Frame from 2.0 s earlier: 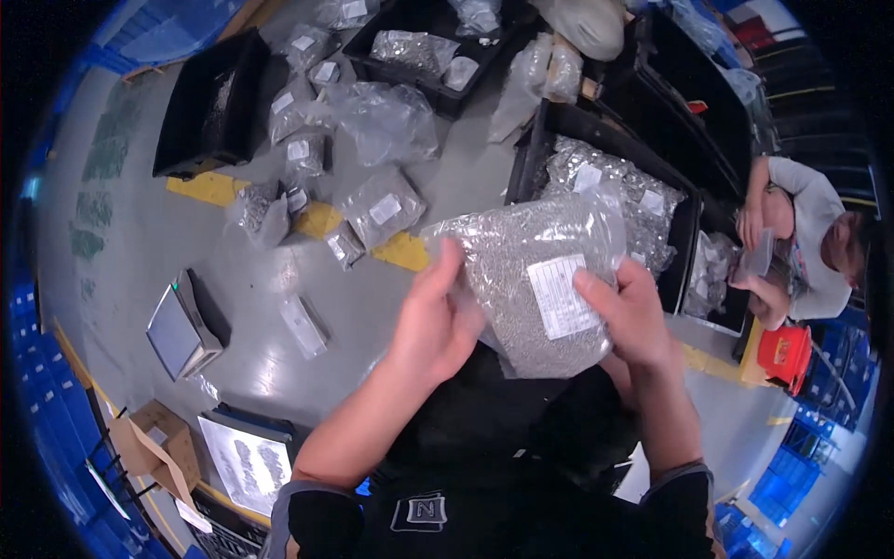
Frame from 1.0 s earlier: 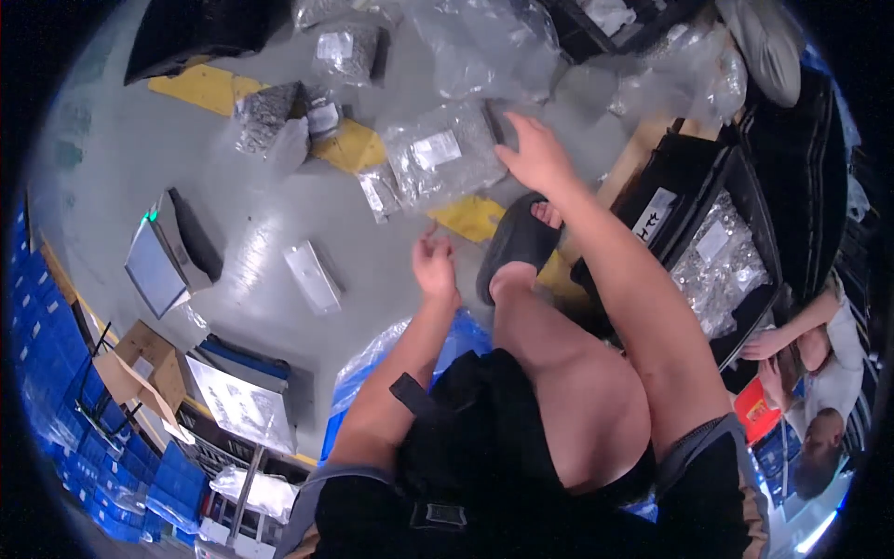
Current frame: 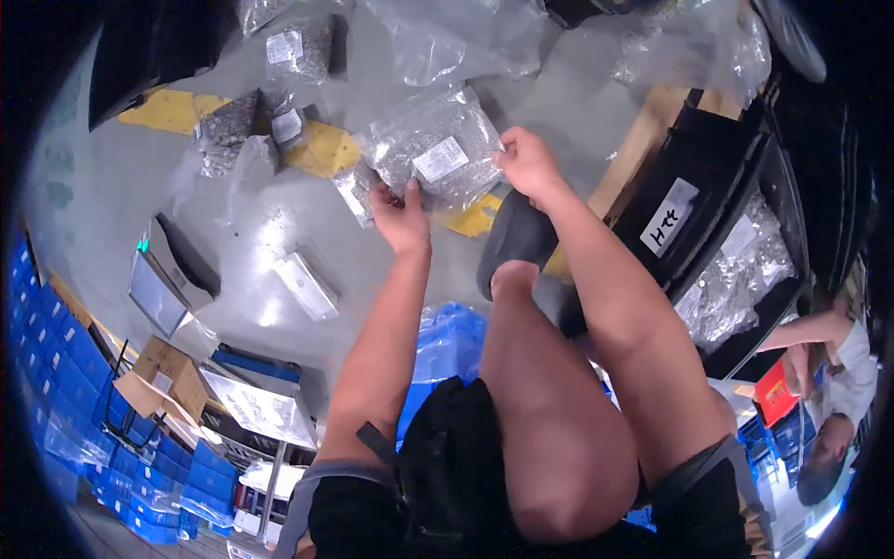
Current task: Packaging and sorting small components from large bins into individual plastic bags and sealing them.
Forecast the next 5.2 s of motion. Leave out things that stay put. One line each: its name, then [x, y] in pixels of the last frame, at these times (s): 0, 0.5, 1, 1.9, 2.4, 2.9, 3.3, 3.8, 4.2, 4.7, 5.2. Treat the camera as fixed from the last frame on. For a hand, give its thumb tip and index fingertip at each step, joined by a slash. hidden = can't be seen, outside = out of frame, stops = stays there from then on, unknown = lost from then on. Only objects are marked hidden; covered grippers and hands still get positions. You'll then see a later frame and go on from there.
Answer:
labeled clear bag of small metal parts: [433, 151] [414, 151] [436, 151] stops
labeled clear bag of tiny silver parts: hidden hidden hidden [765, 359] [758, 337] [751, 316] [745, 301] [742, 310] [757, 322] [763, 337] [782, 377]
left hand: [412, 180]/[396, 182] [392, 177]/[377, 177] [443, 146]/[420, 112] [673, 194]/[702, 150] [648, 170]/[654, 145] [641, 180]/[649, 161] [638, 173]/[644, 154] [637, 175]/[644, 157] [645, 179]/[653, 164] [649, 188]/[655, 167] [720, 236]/[757, 220]
right hand: [494, 153]/[502, 142] [475, 143]/[481, 123] [495, 270]/[498, 202] [735, 373]/[743, 366] [748, 298]/[760, 298] [737, 301]/[737, 303] [742, 294]/[750, 295] [743, 300]/[735, 307] [758, 318]/[759, 316] [765, 340]/[766, 337] [782, 384]/[784, 373]

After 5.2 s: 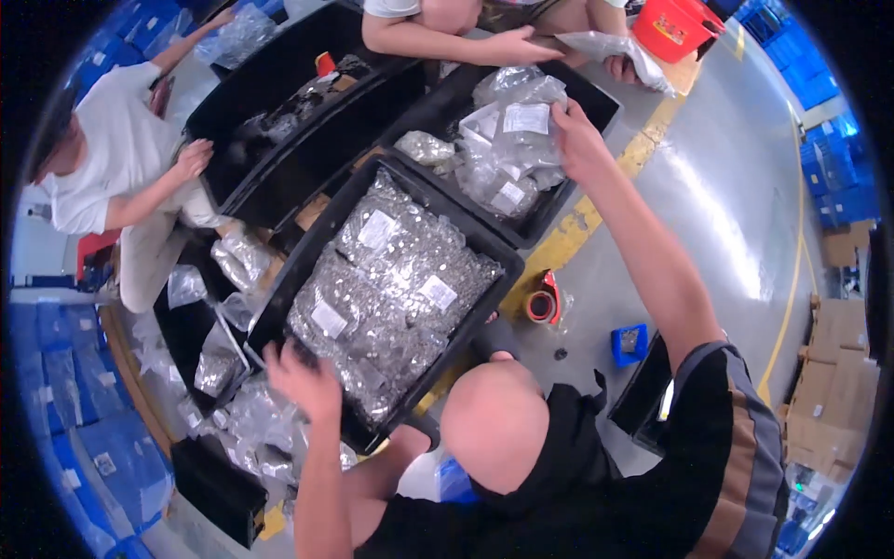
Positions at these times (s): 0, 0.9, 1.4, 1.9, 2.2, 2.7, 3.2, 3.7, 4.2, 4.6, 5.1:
labeled clear bag of tiny silver parts: [528, 123] [414, 539] [421, 493] [456, 110] [469, 90] [476, 118] [464, 159] [279, 394] [318, 543] [237, 478] [337, 450]
left hand: [314, 358]/[290, 340] [393, 541]/[381, 496] [396, 485]/[397, 452] [444, 119]/[440, 104] [461, 105]/[452, 89] [443, 134]/[426, 101] [417, 182]/[428, 158] [264, 433]/[252, 398] outside/[287, 531] [243, 515]/[228, 494] [352, 475]/[345, 472]
right hand: [555, 101]/[547, 97] [471, 525]/[447, 453] [501, 499]/[488, 508] [538, 148]/[536, 137] [540, 132]/[507, 145] [526, 107]/[518, 93] [514, 132]/[484, 135] [292, 398]/[272, 369] [355, 557]/[327, 522] [226, 465]/[222, 453] [331, 435]/[324, 425]

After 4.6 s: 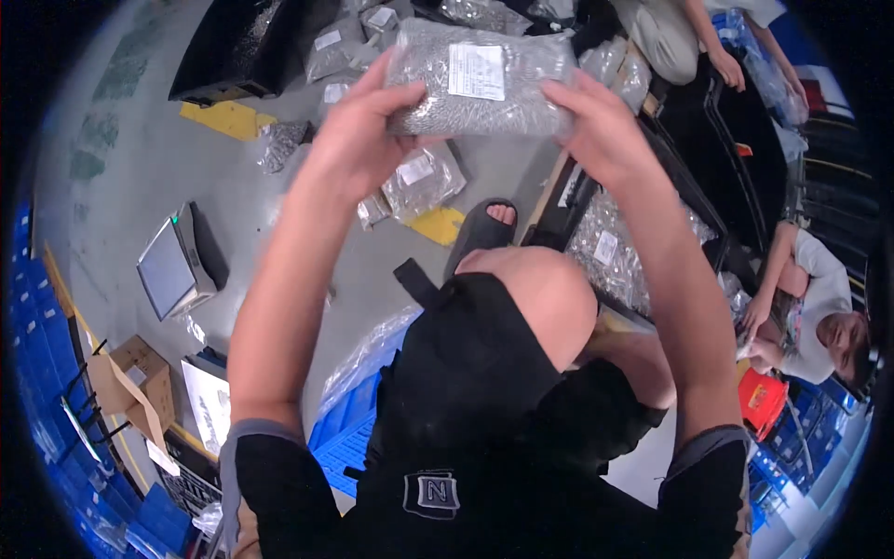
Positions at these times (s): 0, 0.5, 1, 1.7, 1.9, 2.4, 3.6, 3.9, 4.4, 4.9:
labeled clear bag of tiny silver parts: [479, 81] [415, 187] [425, 169] [425, 169] [425, 169] [425, 169] [425, 169] [425, 169] [425, 169] hidden
flat labeled bag of gray metal parts: hidden hidden hidden hidden hidden [656, 268] [640, 233] [454, 182] [425, 221] [422, 174]
left hand: [430, 91]/[429, 54] [395, 217]/[377, 201] [436, 198]/[431, 160] [443, 202]/[427, 161] [432, 201]/[425, 164] [438, 179]/[428, 144] [597, 185]/[612, 194] [425, 128]/[435, 143] [396, 199]/[390, 209] [405, 195]/[377, 175]
right hand: [552, 86]/[537, 70] [449, 182]/[447, 166] [555, 182]/[549, 160] [687, 305]/[685, 288] [682, 319]/[679, 301] [667, 283]/[683, 276] [675, 238]/[679, 222] [497, 150]/[477, 142] [429, 197]/[434, 189] [456, 191]/[465, 173]

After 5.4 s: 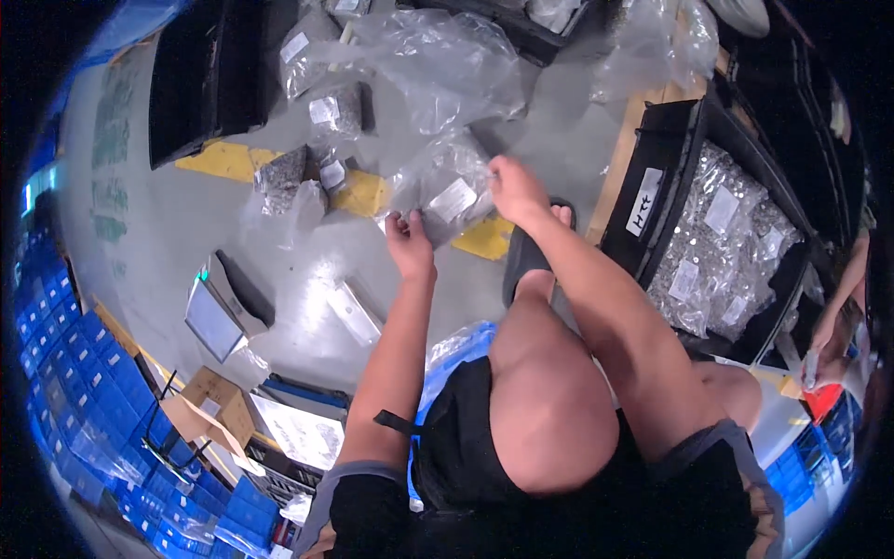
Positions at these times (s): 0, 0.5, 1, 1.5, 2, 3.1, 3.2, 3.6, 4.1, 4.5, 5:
small labeled bag of metal parts: hidden hidden hidden hidden [741, 225] [662, 364] [642, 383] [601, 362] [615, 311] [497, 228] [450, 180]
left hand: [414, 212]/[400, 212] [458, 201]/[438, 172] [459, 216]/[444, 175] [416, 206]/[417, 166] [439, 267]/[434, 231] [687, 485]/[719, 428] [664, 506]/[701, 449] [633, 459]/[655, 392] [559, 368]/[586, 331] [432, 257]/[436, 245] [448, 218]/[412, 197]
right hand: [491, 184]/[489, 173] [494, 198]/[475, 165] [488, 259]/[484, 237] [738, 426]/[749, 395] [752, 289]/[762, 282] [746, 469]/[769, 370] [729, 497]/[734, 398] [687, 438]/[669, 413] [698, 389]/[688, 350] [545, 255]/[526, 234] [568, 211]/[554, 182]

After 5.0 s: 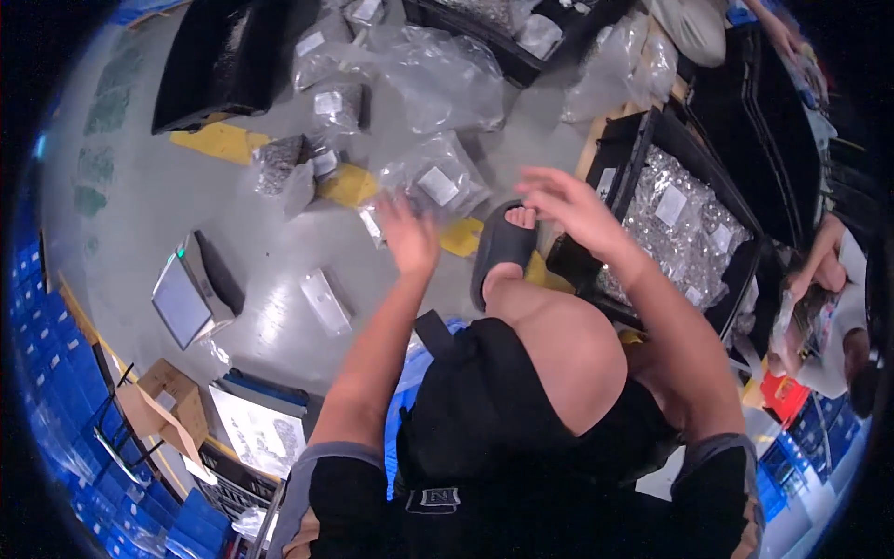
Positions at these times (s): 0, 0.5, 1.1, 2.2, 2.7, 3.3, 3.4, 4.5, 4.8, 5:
left hand: [428, 211]/[398, 187] [443, 195]/[414, 162] [408, 208]/[410, 155] [588, 161]/[606, 124] [582, 161]/[590, 138] [583, 164]/[586, 148] [582, 163]/[585, 147] [595, 181]/[597, 163] [619, 194]/[616, 177] [620, 199]/[616, 182]
right hand: [541, 194]/[529, 173] [728, 282]/[719, 258] [684, 336]/[686, 304] [717, 343]/[716, 337] [715, 332]/[719, 328] [695, 316]/[703, 316] [696, 314]/[703, 315] [708, 308]/[708, 307] [709, 318]/[709, 319] [712, 316]/[710, 313]

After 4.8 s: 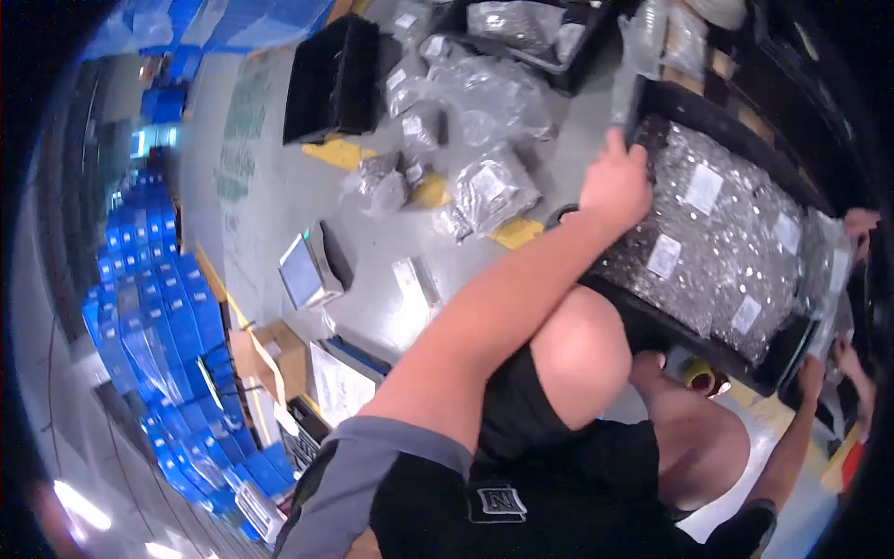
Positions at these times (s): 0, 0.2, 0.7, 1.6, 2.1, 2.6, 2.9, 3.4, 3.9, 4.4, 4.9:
large loose bag of metal nuts: hidden hidden hidden [835, 349] [844, 387] [783, 348] [755, 327] [764, 337] [780, 356] [769, 327] [768, 303]
left hand: [645, 183]/[640, 166] [644, 188]/[638, 170] [647, 189]/[643, 169] [621, 167]/[622, 154] [622, 169]/[624, 133] [747, 237]/[786, 270] [773, 292]/[808, 272] [714, 237]/[738, 227] [714, 247]/[761, 266] [732, 239]/[755, 259] [754, 275]/[792, 256]
right hand: [812, 365]/[812, 367] [818, 364]/[817, 361] [795, 346]/[794, 342] [807, 363]/[805, 366] [833, 411]/[834, 407] [742, 414]/[756, 409] [789, 471]/[840, 450] [774, 416]/[855, 368] [786, 413]/[860, 371] [796, 397]/[859, 361] [826, 338]/[856, 296]

